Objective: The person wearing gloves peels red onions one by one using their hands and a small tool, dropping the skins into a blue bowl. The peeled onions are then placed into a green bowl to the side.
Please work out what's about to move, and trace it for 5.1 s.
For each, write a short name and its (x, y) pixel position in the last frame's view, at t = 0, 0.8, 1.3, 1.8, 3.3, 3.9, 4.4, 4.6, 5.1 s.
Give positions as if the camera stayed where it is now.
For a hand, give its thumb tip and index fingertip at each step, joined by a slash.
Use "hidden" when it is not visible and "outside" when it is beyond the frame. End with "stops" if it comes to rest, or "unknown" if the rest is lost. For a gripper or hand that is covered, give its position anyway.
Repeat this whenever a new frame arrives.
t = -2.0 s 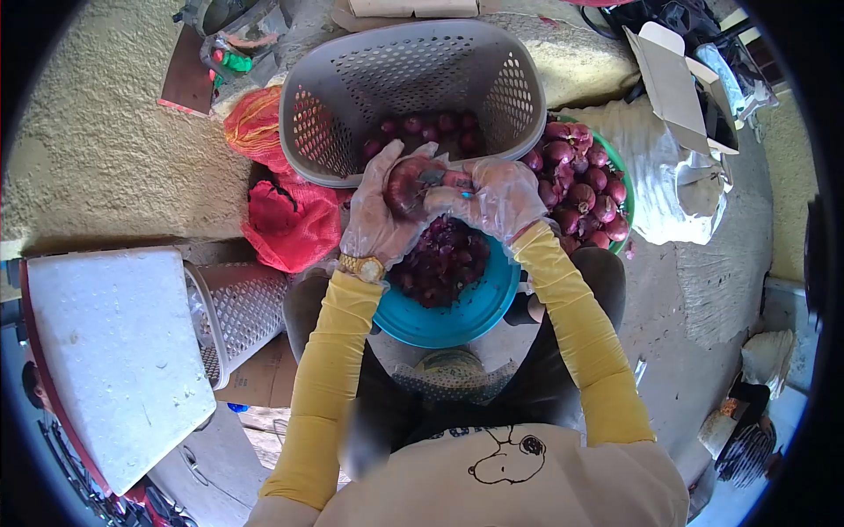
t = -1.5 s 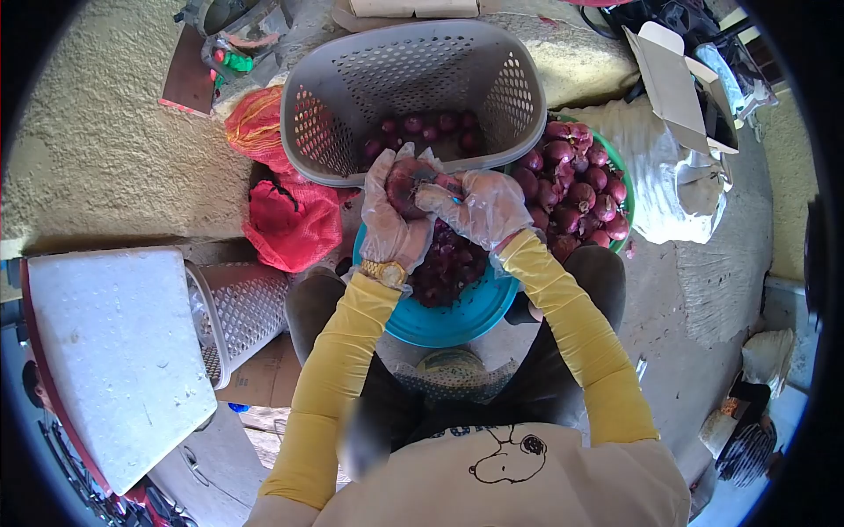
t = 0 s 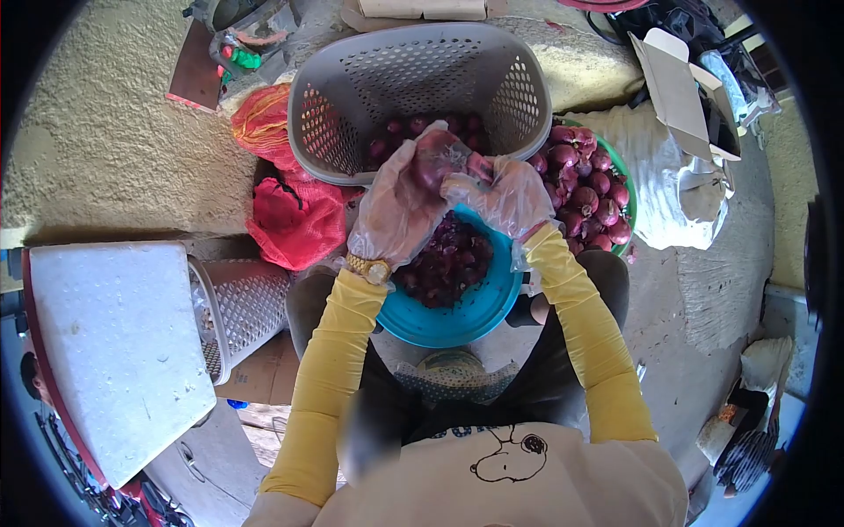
large red onion: (439, 159) (433, 183) (429, 190) (431, 194) (427, 198) (419, 193) (419, 187) stops
pink utility knife: (479, 167) (475, 176) (464, 180) (479, 177) (465, 189) (460, 192) (461, 183) stops
left hand: (399, 139)/(447, 135) (407, 146)/(458, 147) (399, 151)/(448, 156) (401, 155)/(447, 158) (407, 162)/(443, 171) (396, 169)/(421, 157) (397, 157)/(429, 152) (387, 158)/(417, 147) (401, 151)/(435, 150)
right hand: (439, 198)/(479, 185) (442, 217)/(493, 179) (434, 226)/(487, 179) (450, 225)/(502, 178) (439, 230)/(479, 180) (434, 219)/(478, 197) (437, 220)/(466, 184) (423, 216)/(460, 190) (438, 210)/(478, 181)

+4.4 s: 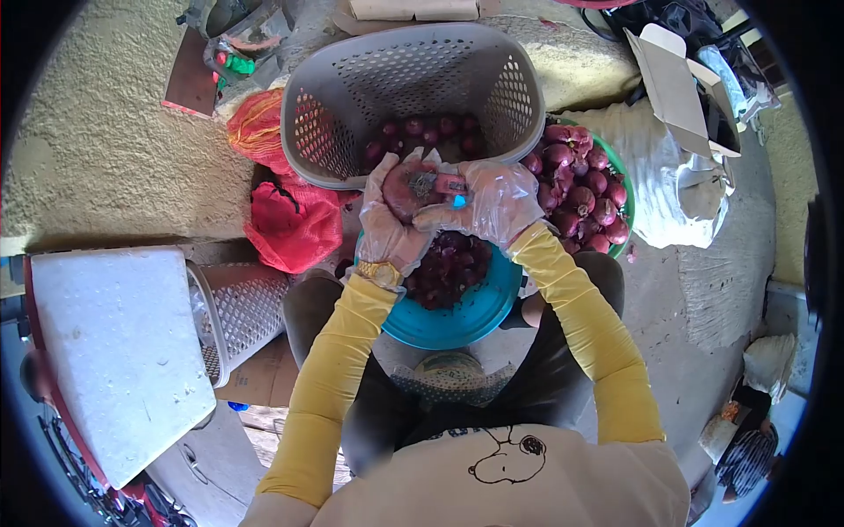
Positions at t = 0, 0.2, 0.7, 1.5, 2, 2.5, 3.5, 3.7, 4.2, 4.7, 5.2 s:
large red onion: (409, 191) (401, 186) (405, 188) (407, 192) (404, 185) (413, 187) (375, 172) (375, 171) (380, 171) (387, 169) (413, 174)
pink utility knife: (451, 186) (444, 185) (451, 183) (451, 186) (446, 180) (454, 176) (478, 143) (472, 134) (471, 125) (458, 169) (456, 169)
left hand: (386, 162)/(419, 155) (375, 163)/(405, 150) (390, 155)/(424, 153) (394, 153)/(431, 155) (374, 158)/(401, 149) (393, 150)/(423, 150) (341, 150)/(369, 141) (342, 148)/(370, 138) (346, 148)/(375, 139) (351, 146)/(386, 132) (389, 141)/(430, 140)
right hand: (427, 224)/(457, 187) (412, 220)/(450, 192) (427, 213)/(468, 183) (431, 213)/(472, 187) (416, 207)/(446, 185) (427, 209)/(470, 185) (486, 122)/(467, 121) (484, 125)/(459, 127) (483, 122)/(458, 135) (456, 145)/(438, 145) (426, 205)/(459, 159)

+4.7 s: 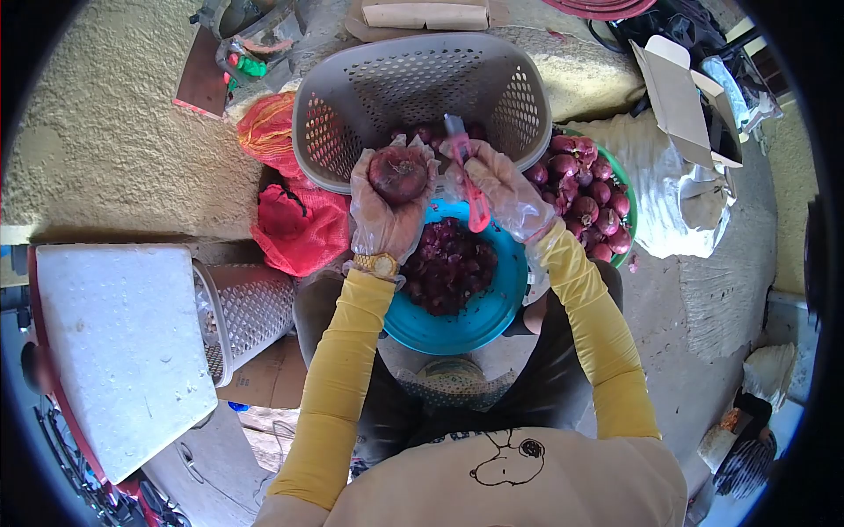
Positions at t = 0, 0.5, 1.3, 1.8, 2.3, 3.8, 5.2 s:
large red onion: (398, 175) (424, 181) (432, 188) (435, 190) (421, 185) (434, 190) (440, 194)
pink utility knife: (468, 178) (466, 177) (469, 184) (465, 173) (470, 158) (477, 182) (483, 185)
left hand: (364, 152)/(398, 139) (402, 148)/(441, 148) (410, 149)/(443, 161) (413, 150)/(446, 157) (393, 149)/(427, 150) (414, 148)/(458, 163) (422, 162)/(452, 163)
right hand: (467, 154)/(449, 153) (437, 212)/(469, 168) (448, 221)/(456, 163) (469, 192)/(475, 182) (478, 171)/(475, 171) (460, 211)/(482, 172) (459, 214)/(493, 191)

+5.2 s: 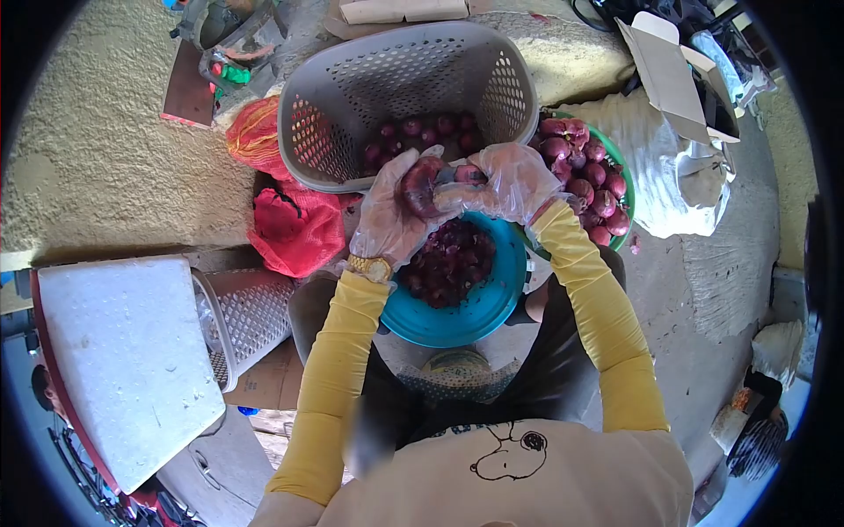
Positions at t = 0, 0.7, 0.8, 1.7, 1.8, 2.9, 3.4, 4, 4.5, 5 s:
large red onion: (423, 186) (412, 187) (409, 187) (414, 191) (411, 191) (411, 181) (406, 181) (413, 183) (403, 182) (404, 180)
pink utility knife: (468, 174) (452, 176) (449, 177) (449, 178) (447, 179) (447, 172) (441, 180) (449, 175) (436, 180) (445, 175)
left hand: (402, 155)/(435, 154) (390, 154)/(423, 148) (384, 161)/(414, 149) (390, 160)/(418, 150) (385, 160)/(411, 150) (389, 148)/(406, 140) (381, 159)/(395, 147) (393, 155)/(420, 143) (379, 158)/(394, 147) (376, 144)/(402, 135)
right hand: (444, 205)/(480, 179) (427, 202)/(456, 177) (424, 201)/(454, 180) (425, 220)/(461, 186) (420, 218)/(457, 186) (418, 216)/(462, 183) (407, 212)/(443, 186) (420, 217)/(461, 184) (405, 212)/(444, 186) (415, 208)/(455, 187)

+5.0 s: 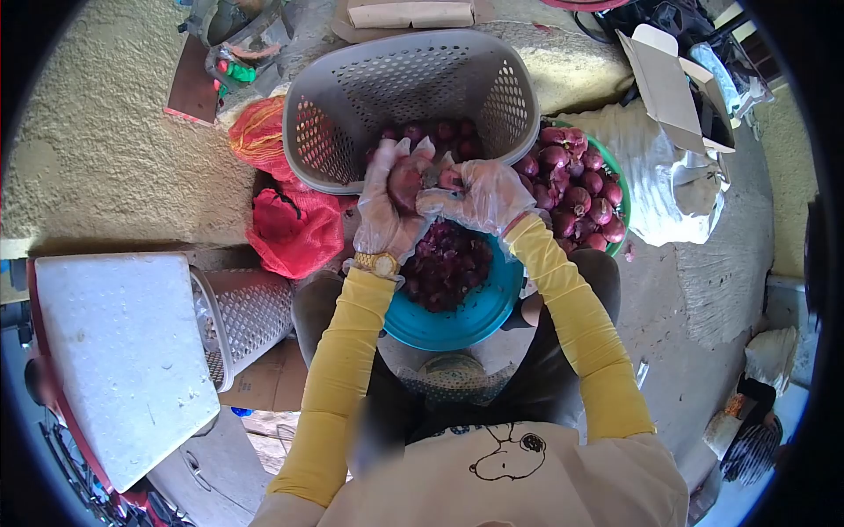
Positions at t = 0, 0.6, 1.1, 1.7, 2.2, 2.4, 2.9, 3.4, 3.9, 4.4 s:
left hand: (385, 146)/(410, 138) (378, 161)/(396, 151) (387, 155)/(405, 145) (370, 177)/(385, 145) (380, 165)/(385, 144) (388, 168)/(383, 150) (387, 158)/(380, 145) (376, 165)/(378, 148) (366, 165)/(394, 146) (359, 174)/(390, 149)
right hand: (420, 211)/(458, 192) (404, 212)/(444, 204) (415, 204)/(449, 197) (416, 192)/(428, 213) (430, 209)/(413, 170) (430, 213)/(418, 166) (415, 206)/(411, 188) (420, 203)/(416, 181) (404, 209)/(435, 188) (402, 210)/(436, 190)

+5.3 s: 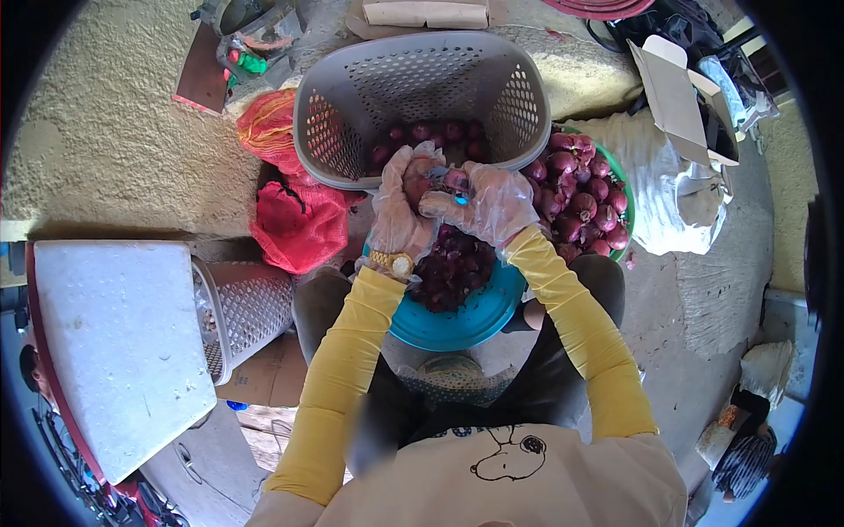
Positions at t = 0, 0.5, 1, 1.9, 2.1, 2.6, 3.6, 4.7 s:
large red onion: (423, 183) (422, 189) (420, 186) (419, 183) (415, 181) (384, 183) (388, 174) (427, 200)
pink utility knife: (456, 180) (454, 187) hidden hidden hidden (453, 206) (455, 218) (469, 189)
left hand: (400, 154)/(424, 146) (402, 159)/(423, 153) (396, 159)/(416, 151) (403, 152)/(405, 141) (394, 161)/(400, 151) (352, 155)/(381, 147) (349, 146)/(390, 141) (404, 161)/(449, 171)
right hand: (423, 212)/(463, 185) (423, 210)/(462, 192) (432, 181)/(450, 210) (428, 223)/(421, 170) (435, 190)/(437, 196) (450, 196)/(466, 215) (445, 245)/(460, 220) (451, 226)/(478, 183)

